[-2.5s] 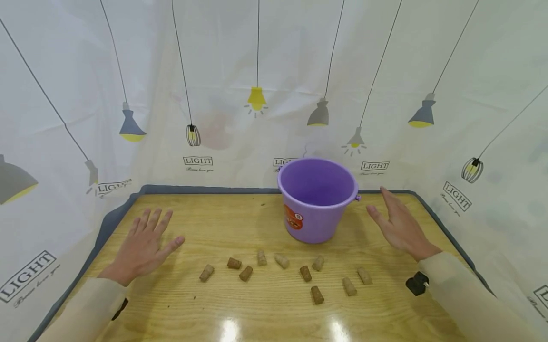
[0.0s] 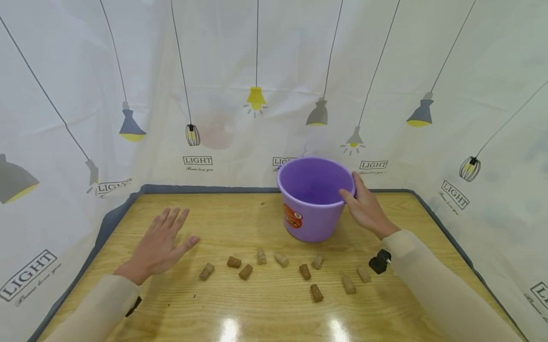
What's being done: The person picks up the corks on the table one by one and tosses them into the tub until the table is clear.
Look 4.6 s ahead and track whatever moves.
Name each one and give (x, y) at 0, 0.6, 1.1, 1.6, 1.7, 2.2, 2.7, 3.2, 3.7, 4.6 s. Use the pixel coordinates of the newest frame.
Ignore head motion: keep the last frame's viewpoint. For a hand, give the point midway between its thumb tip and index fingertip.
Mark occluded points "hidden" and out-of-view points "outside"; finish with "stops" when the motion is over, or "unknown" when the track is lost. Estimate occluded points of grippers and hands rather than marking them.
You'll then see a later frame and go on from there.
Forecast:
light tan cork: (206, 272) (206, 272) (206, 272) (206, 272) (206, 272) (206, 272) (207, 269) (207, 268) (208, 264) (225, 238)
left hand: (197, 220) (206, 225) (211, 237) (214, 250) (213, 253) (212, 262) (214, 267) (213, 267) (216, 262) (232, 239)

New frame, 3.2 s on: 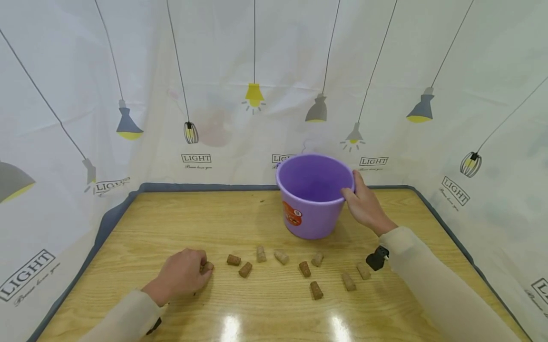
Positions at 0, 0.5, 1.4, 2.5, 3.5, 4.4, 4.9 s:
light tan cork: (206, 267) (207, 263) (224, 236) (256, 206) (277, 186) (300, 177) (306, 177)
left hand: (213, 266) (215, 260) (232, 237) (261, 208) (280, 189) (302, 181) (308, 181)

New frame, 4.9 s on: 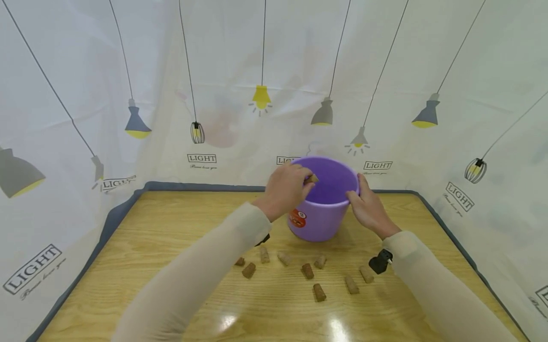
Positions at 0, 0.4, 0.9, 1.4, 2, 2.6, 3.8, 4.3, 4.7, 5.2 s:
light tan cork: (312, 179) (315, 181) (317, 191) (320, 202) stops
left hand: (313, 183) (316, 184) (318, 181) (313, 179) (302, 178) (288, 181) (276, 195) (271, 206) (266, 215) (259, 224)

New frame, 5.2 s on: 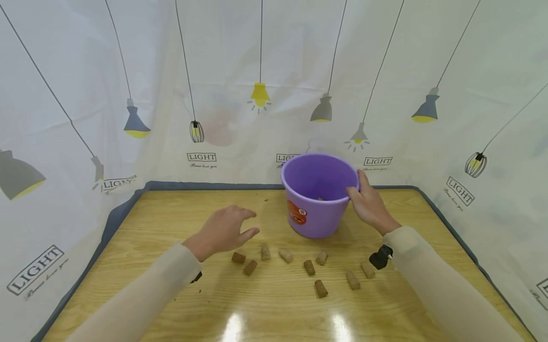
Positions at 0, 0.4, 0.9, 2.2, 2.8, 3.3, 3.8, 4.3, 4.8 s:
dark brown cork: (238, 257) (238, 257) (238, 257) (238, 257) (238, 257) (240, 249) (245, 239) (252, 230) (260, 223)
left hand: (259, 222) (253, 233) (245, 243) (241, 259) (239, 258) (242, 252) (247, 242) (254, 233) (262, 226)

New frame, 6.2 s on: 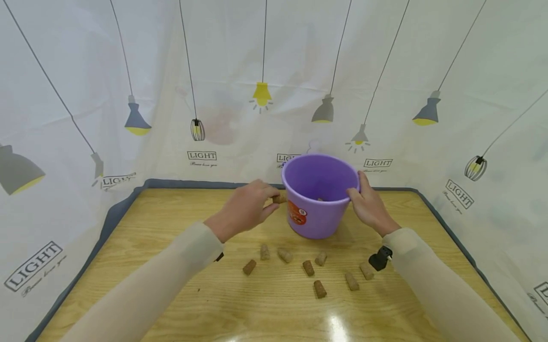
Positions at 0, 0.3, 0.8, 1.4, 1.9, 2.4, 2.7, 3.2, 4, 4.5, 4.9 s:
dark brown cork: (280, 199) (283, 194) (289, 188) (302, 183) (309, 182) (314, 181) (317, 181) hidden hidden hidden hidden
left hand: (279, 204) (283, 199) (289, 193) (300, 186) (306, 184) (310, 184) (315, 182) (315, 181) (307, 182) (300, 187) (293, 191)

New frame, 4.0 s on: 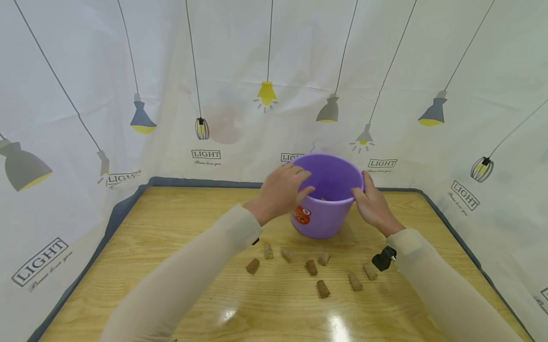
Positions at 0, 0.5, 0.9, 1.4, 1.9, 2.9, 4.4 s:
left hand: (312, 181) (304, 187) (297, 191) (288, 200) (279, 209) (266, 241) (252, 263)

